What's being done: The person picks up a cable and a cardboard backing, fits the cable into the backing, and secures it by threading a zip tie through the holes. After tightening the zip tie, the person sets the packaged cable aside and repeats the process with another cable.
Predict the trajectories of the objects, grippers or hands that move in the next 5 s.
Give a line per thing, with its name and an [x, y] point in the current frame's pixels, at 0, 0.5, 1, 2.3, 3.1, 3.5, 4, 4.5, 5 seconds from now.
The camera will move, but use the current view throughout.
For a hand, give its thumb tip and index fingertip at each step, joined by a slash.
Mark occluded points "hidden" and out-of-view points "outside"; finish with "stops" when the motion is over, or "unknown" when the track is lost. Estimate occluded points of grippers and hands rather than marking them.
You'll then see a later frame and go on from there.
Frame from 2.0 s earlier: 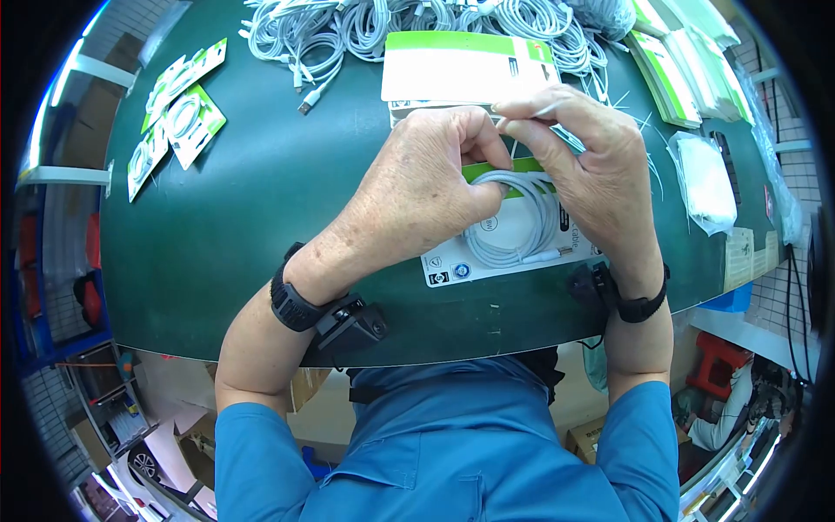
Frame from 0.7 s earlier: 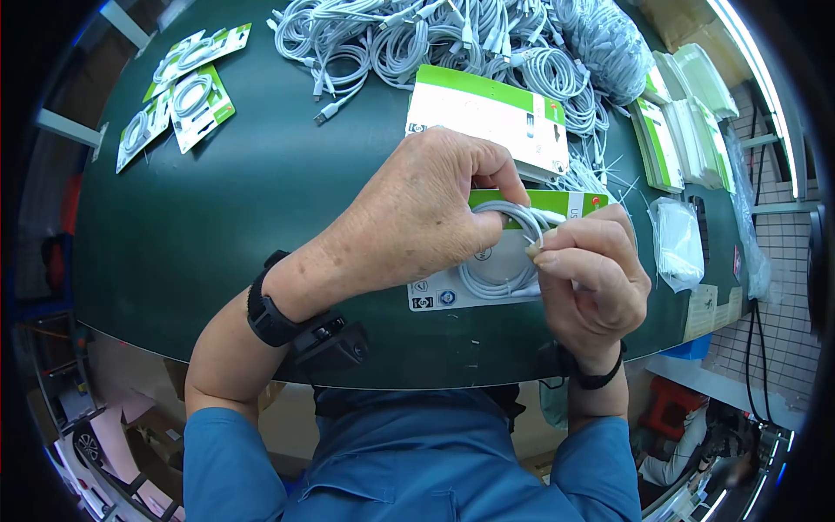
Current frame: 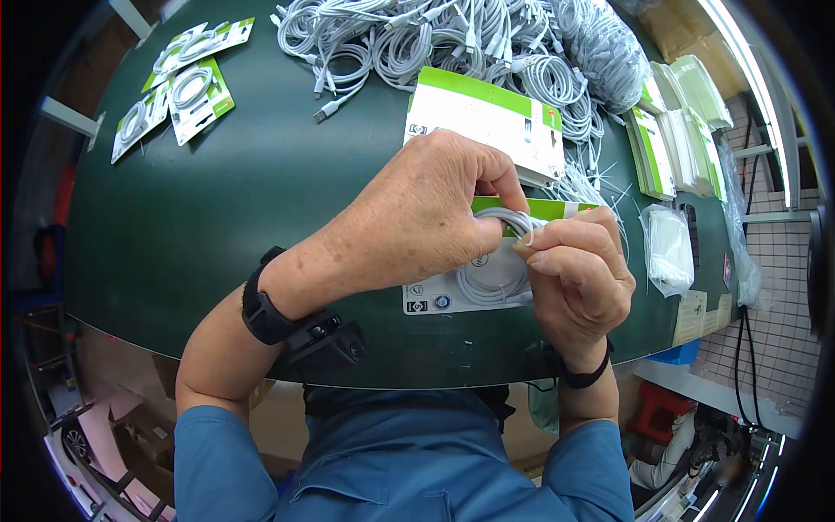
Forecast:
green and white cardboard backing: [501, 257] [497, 256] [495, 257] [551, 278] [531, 280] [524, 273] [508, 236] [503, 228] [505, 222]
coiled white USB cable: [497, 256] [492, 256] [488, 256] [523, 283] [514, 280] [514, 275] [492, 240] [483, 232] [483, 230]
white zip tie: [528, 231] [519, 222] [513, 222] [506, 253] [507, 230] [513, 225] [499, 178] [494, 174] [505, 168]
left hand: [488, 223]/[510, 209] [497, 229]/[508, 213] [492, 226]/[504, 215] [493, 245]/[530, 237] [484, 277]/[521, 261] [495, 269]/[513, 252] [470, 226]/[501, 201] [464, 215]/[495, 196] [474, 209]/[491, 186]
right hand: [520, 250]/[534, 260] [509, 245]/[506, 227] [509, 251]/[514, 242] [515, 275]/[524, 239] [531, 222]/[531, 221] [540, 223]/[541, 221] [541, 248]/[553, 229] [531, 226]/[542, 218] [536, 213]/[547, 194]

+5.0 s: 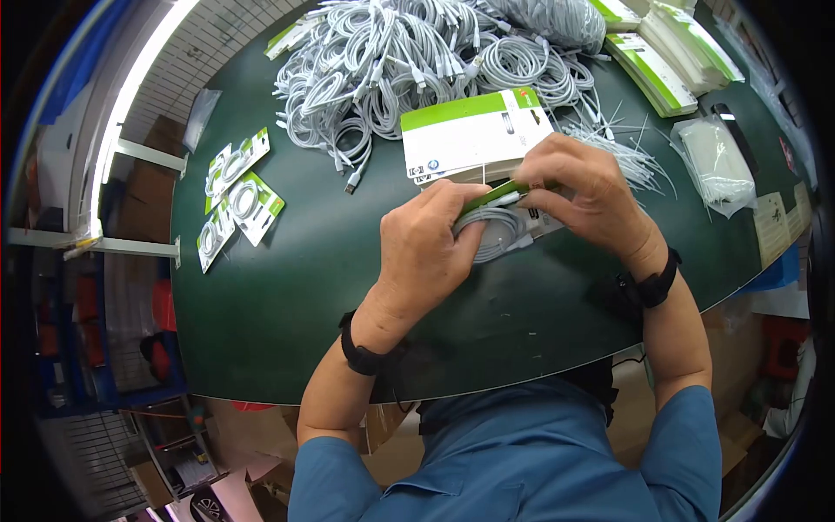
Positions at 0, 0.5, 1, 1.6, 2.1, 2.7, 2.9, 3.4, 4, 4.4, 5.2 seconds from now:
green and white cardboard backing: [502, 218] [495, 180] [496, 200] [500, 196] [515, 210] [498, 179] [504, 181] [438, 131] [425, 123] [463, 160] [424, 179]
coiled white USB cable: [489, 232] [487, 203] [489, 219] [490, 220] [514, 213] [506, 183] [510, 186] [456, 140] [452, 140] hidden hidden
white zip tie: [484, 172] hidden hidden hidden hidden hidden hidden hidden hidden hidden [372, 154]
white zip tie: hidden hidden hidden hidden hidden hidden hidden hidden hidden [596, 141] [529, 175]
left hand: [475, 218]/[478, 193] [458, 207]/[444, 165] [473, 216]/[454, 166] [479, 213]/[461, 166] [502, 219]/[513, 182] [491, 175]/[484, 148] [488, 174]/[491, 153] [419, 133]/[419, 113] [384, 161]/[406, 122] [458, 216]/[428, 157] [450, 225]/[430, 186]
right hand: [526, 197]/[523, 178] [521, 194]/[534, 142] [511, 195]/[498, 175] [511, 204]/[499, 190] [506, 221]/[477, 152] [519, 197]/[519, 143] [521, 194]/[518, 140] [589, 172]/[596, 168] [604, 164]/[606, 158] [607, 143]/[603, 125] [573, 196]/[578, 168]

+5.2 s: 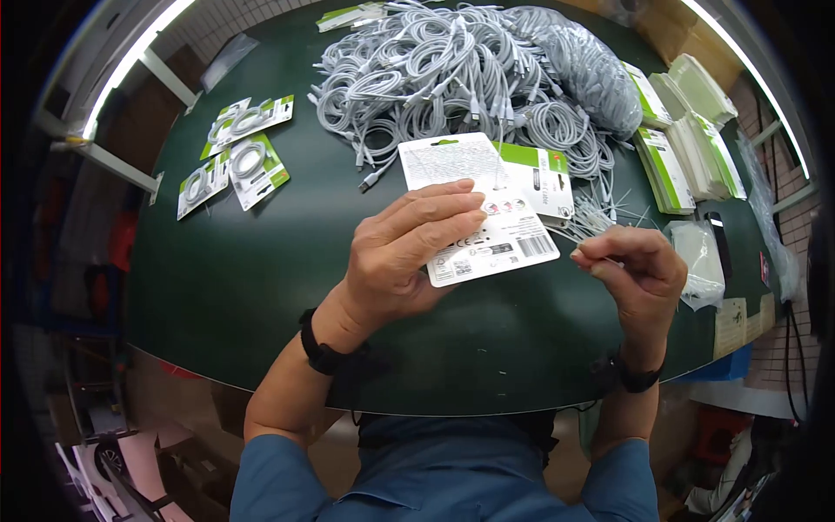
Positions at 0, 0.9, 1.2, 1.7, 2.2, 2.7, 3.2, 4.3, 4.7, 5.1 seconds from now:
green and white cardboard backing: [476, 209] [460, 206] [458, 207] [463, 216] [492, 273] [529, 268] [547, 277] [542, 256] stops
coiled white USB cable: hidden hidden hidden hidden hidden [531, 276] [547, 277] [539, 261] stops
white zip tie: [437, 167] [422, 164] [419, 162] [431, 165] [472, 219] hidden hidden hidden hidden hidden
white zip tie: [561, 235] [557, 280] [533, 275] [521, 268] [542, 305] [531, 294] [569, 290] [591, 275] [562, 304] [560, 325]
left hand: [482, 257]/[484, 218] [480, 254]/[468, 233] [477, 250]/[460, 234] [482, 261]/[466, 242] [509, 314]/[514, 301] [519, 217]/[528, 198] [547, 231]/[547, 204] [540, 235]/[541, 205] [538, 232]/[546, 199] [531, 236]/[538, 194]
right hand: [591, 263]/[604, 243] [582, 325]/[593, 321] [568, 316]/[577, 316] [554, 310]/[563, 307] [552, 317]/[558, 305] [578, 280]/[606, 266] [555, 259]/[565, 256] [542, 249]/[564, 246] [540, 268]/[558, 265] [527, 286]/[549, 277]

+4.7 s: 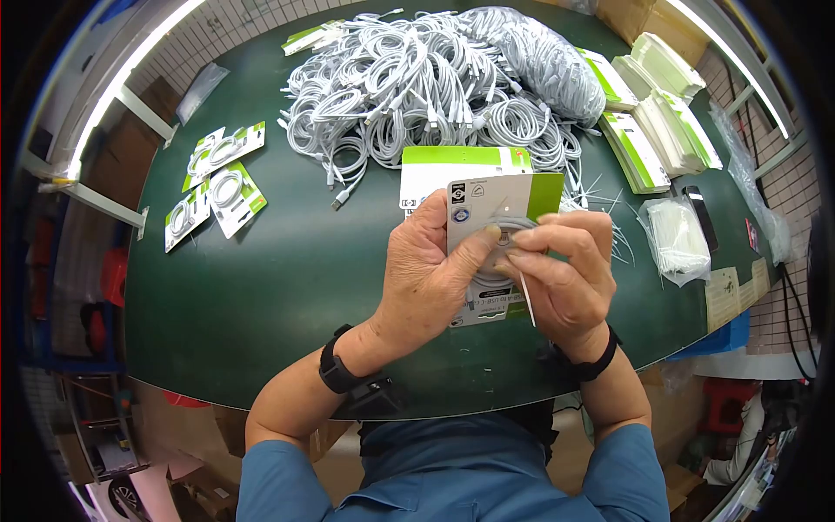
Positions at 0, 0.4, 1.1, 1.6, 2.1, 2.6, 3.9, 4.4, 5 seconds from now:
green and white cardboard backing: [502, 251] [497, 249] [497, 252] [501, 264] [502, 263] [501, 261] [498, 261] [516, 270] [527, 285]
coiled white USB cable: [504, 253] [500, 252] [498, 255] [500, 264] [499, 265] [499, 263] [500, 272] [517, 276] [528, 294]
white zip tie: [526, 295] [525, 316] [531, 295] [532, 213] [516, 237] [514, 238] [509, 241] [523, 253] [533, 278]
left hand: [492, 229]/[498, 196] [486, 233]/[489, 192] [492, 234]/[492, 202] [495, 245]/[500, 212] [495, 244]/[500, 213] [495, 240]/[497, 216] [499, 252]/[497, 214] [508, 258]/[510, 219] [519, 278]/[521, 246]
right hand: [502, 263]/[515, 258] [490, 282]/[507, 271] [501, 269]/[518, 257] [523, 229]/[526, 211] [522, 266]/[520, 256] [520, 258]/[526, 248] [519, 248]/[517, 237] [549, 203]/[537, 196] [545, 249]/[535, 245]

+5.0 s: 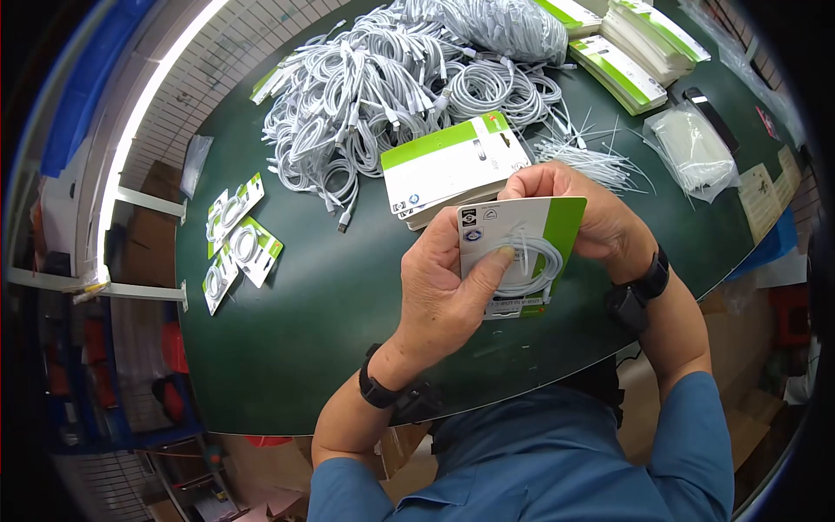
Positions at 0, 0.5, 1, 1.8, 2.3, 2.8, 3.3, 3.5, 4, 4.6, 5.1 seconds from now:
green and white cardboard backing: [518, 257] [518, 264] [495, 275] [480, 209] [491, 211] [484, 208] [480, 217] [487, 219] [491, 213] [492, 223] [474, 246]
coiled white USB cable: [522, 266] [523, 273] [502, 280] [480, 203] [486, 196] [483, 200] [482, 213] [487, 213] [489, 205] [488, 208] [472, 237]
white zip tie: [523, 248] [523, 245] [498, 198] [465, 168] [477, 161] [469, 163] [465, 177] [475, 178] [477, 171] [476, 170] [459, 201]
left hand: [507, 253]/[499, 218] [509, 255]/[502, 224] [505, 247]/[481, 228] [502, 252]/[495, 215] [497, 240]/[506, 225] [446, 219]/[414, 186] [464, 225]/[459, 204] [470, 233]/[463, 199] [496, 251]/[496, 234] [451, 236]/[410, 201] [457, 249]/[462, 229]
right hand: [522, 215]/[519, 212] [504, 193]/[526, 188] [495, 180]/[517, 183] [494, 189]/[479, 171] [501, 190]/[495, 174] [493, 191]/[490, 151] [496, 193]/[512, 178] [501, 189]/[516, 180] [510, 184]/[512, 167] [505, 183]/[506, 165] [488, 224]/[486, 190]

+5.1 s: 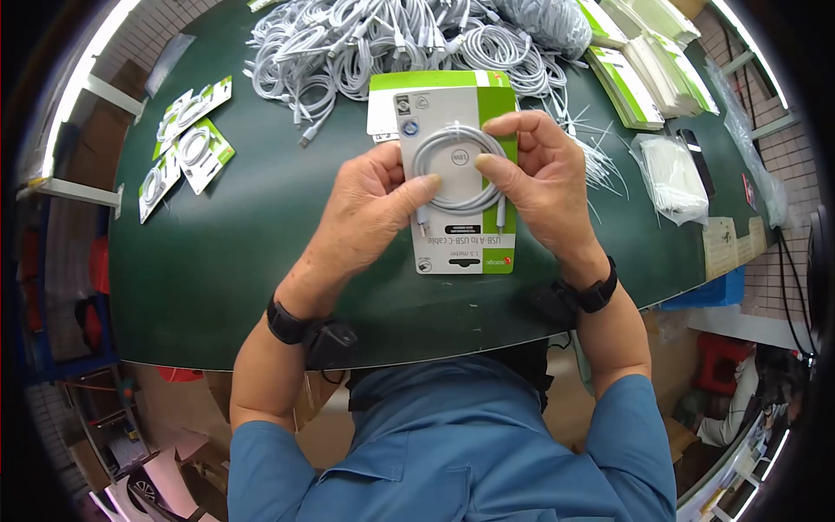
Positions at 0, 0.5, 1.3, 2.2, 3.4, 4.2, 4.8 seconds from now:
green and white cardboard backing: [458, 180] [310, 148] [157, 148] stops
coiled white USB cable: [459, 170] [296, 138] [156, 144] stops
coiled white USB cable: hidden hidden [313, 91] [263, 100] [473, 195] [435, 118] [451, 133]
left hand: [440, 178]/[446, 162] [285, 156]/[294, 152] [327, 117]/[310, 103] [227, 85]/[237, 91] [468, 263]/[494, 261] [387, 96]/[422, 124] [390, 104]/[449, 122]
right hand: [481, 160]/[487, 128] [496, 149]/[493, 119] [468, 178]/[465, 169] unknown

